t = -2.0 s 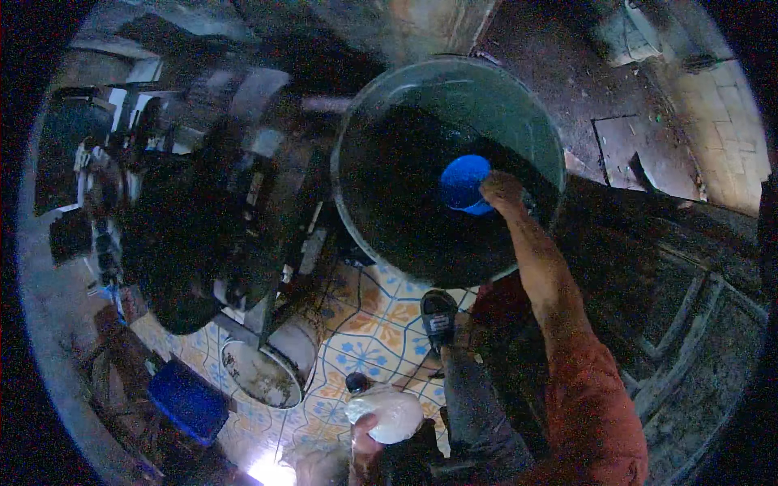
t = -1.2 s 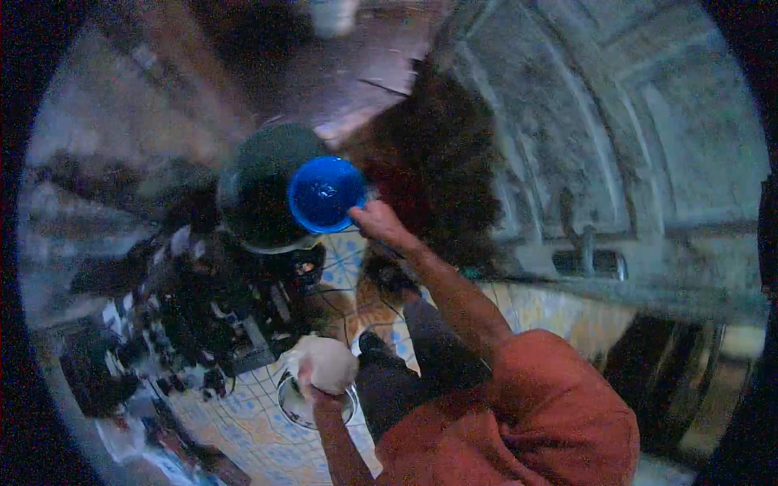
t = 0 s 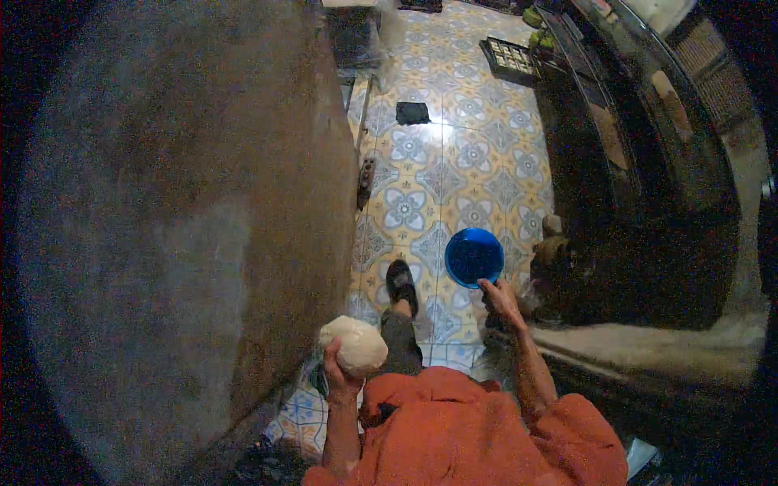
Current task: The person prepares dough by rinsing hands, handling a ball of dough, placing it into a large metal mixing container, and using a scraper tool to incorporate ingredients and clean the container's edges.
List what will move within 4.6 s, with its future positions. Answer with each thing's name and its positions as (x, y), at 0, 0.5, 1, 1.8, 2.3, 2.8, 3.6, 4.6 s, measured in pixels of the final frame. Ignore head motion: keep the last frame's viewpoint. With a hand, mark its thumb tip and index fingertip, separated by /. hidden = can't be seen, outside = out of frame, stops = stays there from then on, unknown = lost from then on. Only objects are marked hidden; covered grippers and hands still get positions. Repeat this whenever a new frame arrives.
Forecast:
blue plastic water dipper: (474, 258) (464, 111) (389, 83) (305, 71) (350, 72) (298, 109) (249, 91) (213, 105)
ball of dough: (355, 345) (372, 140) (371, 87) (334, 85) (320, 91) (310, 124) (261, 118) hidden
left hand: (332, 338)/(345, 325) (355, 128)/(362, 135) (369, 87)/(358, 95) (325, 87)/(327, 97) (309, 95)/(313, 102) (298, 128)/(306, 134) (251, 125)/(252, 120) (220, 128)/(219, 131)
right hand: (481, 277)/(485, 288) (473, 120)/(479, 130) (392, 86)/(401, 87) (318, 68)/(324, 69) (357, 69)/(361, 70) (312, 97)/(315, 98) (272, 70)/(264, 72) (235, 89)/(228, 92)

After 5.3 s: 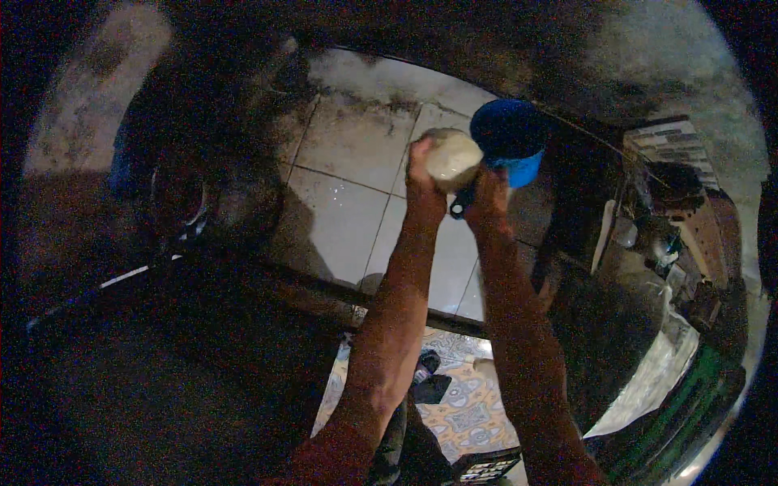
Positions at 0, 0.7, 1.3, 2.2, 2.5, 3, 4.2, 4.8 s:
blue plastic water dipper: (508, 141) (545, 76) (520, 70) (544, 83) (522, 84) (534, 85) (567, 41) (558, 244)
ball of dough: (451, 158) (497, 124) (480, 125) (519, 135) (498, 139) (502, 146) (468, 143) (466, 241)
left hand: (429, 135)/(446, 128) (503, 116)/(499, 110) (478, 107)/(478, 111) (520, 118)/(523, 122) (502, 116)/(507, 126) (506, 120)/(489, 114) (490, 134)/(477, 119) (463, 222)/(471, 203)
right hand: (479, 167)/(478, 161) (545, 133)/(538, 123) (518, 143)/(515, 120) (529, 137)/(533, 118) (507, 136)/(510, 117) (513, 139)/(520, 114) (561, 127)/(573, 86) (545, 288)/(550, 275)

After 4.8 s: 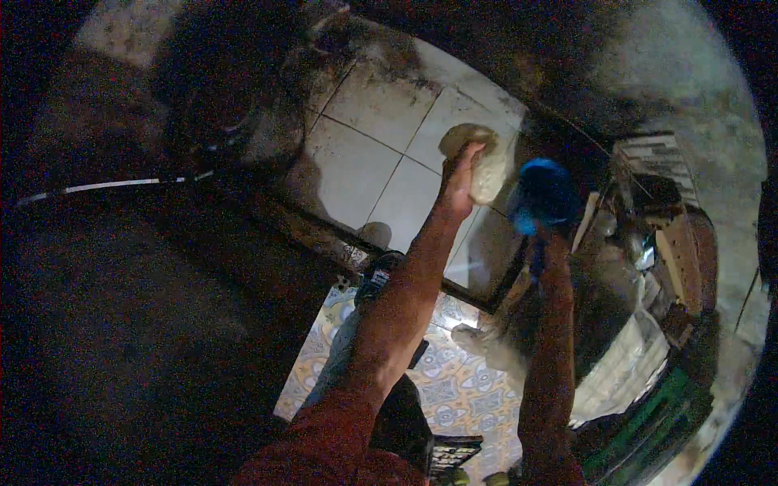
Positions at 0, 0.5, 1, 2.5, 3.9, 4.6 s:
blue plastic water dipper: (545, 198) (455, 367) (303, 346) (118, 39) hidden hidden
ball of dough: (479, 162) (376, 388) (183, 377) (58, 188) hidden hidden
left hand: (481, 141)/(485, 137) (375, 380)/(393, 374) (178, 380)/(184, 364) (55, 182)/(62, 181) unknown
right hand: (532, 233)/(536, 226) (445, 385)/(447, 388) (320, 368)/(329, 362) (116, 47)/(120, 46) unknown

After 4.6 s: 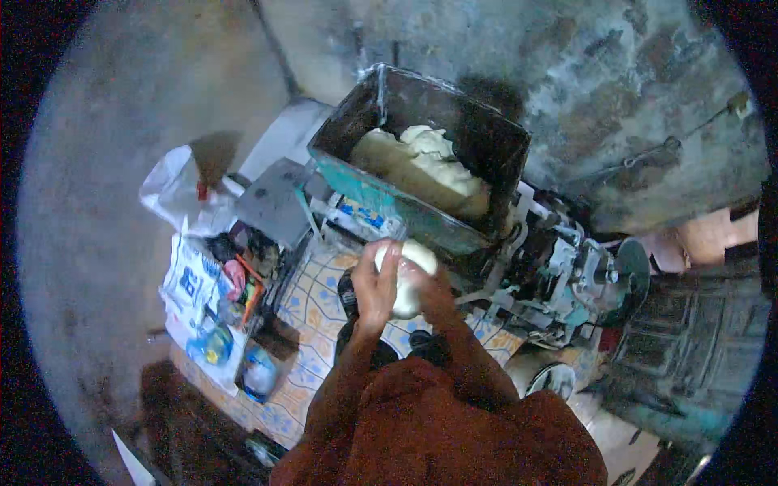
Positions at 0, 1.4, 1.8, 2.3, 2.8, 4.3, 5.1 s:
left hand: (394, 247)/(392, 243) (298, 138)/(305, 143) (328, 124)/(319, 137) (333, 124)/(316, 139) stops
right hand: (403, 271)/(401, 251) (433, 169)/(439, 169) (502, 204)/(523, 201) (507, 204)/(524, 202) (511, 209)/(527, 206) (509, 204)/(523, 205) (508, 211)/(523, 213)

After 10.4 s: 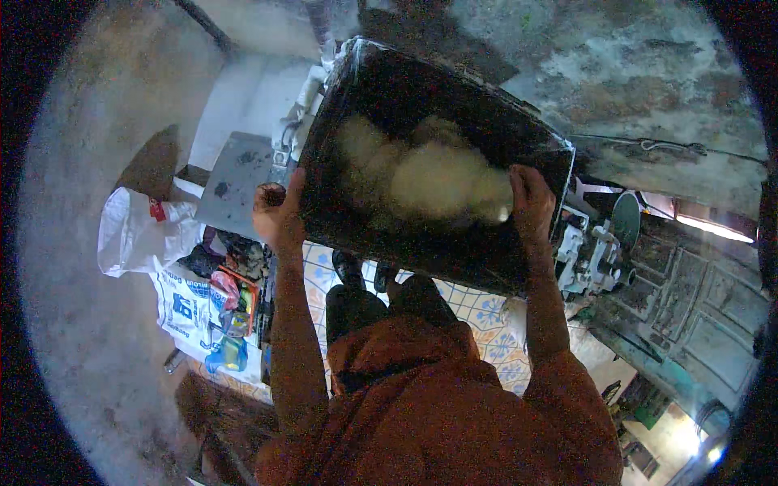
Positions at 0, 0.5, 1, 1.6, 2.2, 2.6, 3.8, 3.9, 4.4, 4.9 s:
large green metal mixing container: (432, 166) (428, 164) (431, 166) (433, 164) (431, 167) (436, 164) (405, 165) stops
metal scraper with wooden handle: hidden hidden hidden hidden hidden hidden (204, 263) (204, 263) (206, 262) (178, 293)
left hand: (296, 172)/(282, 192) (295, 173)/(281, 194) (301, 173)/(285, 192) (300, 170)/(286, 188) (296, 177)/(281, 194) (303, 171)/(288, 185) (323, 368)/(325, 370) (340, 383)/(343, 385) (360, 391)/(362, 391) (270, 339)/(270, 336)
right hand: (516, 174)/(515, 168) (477, 161)/(482, 141) (475, 210)/(475, 196) (436, 185)/(445, 156) (528, 157)/(532, 149) (450, 209)/(453, 180) (258, 265)/(263, 261) (244, 260)/(249, 254) (234, 252)/(235, 241) (246, 277)/(251, 263)

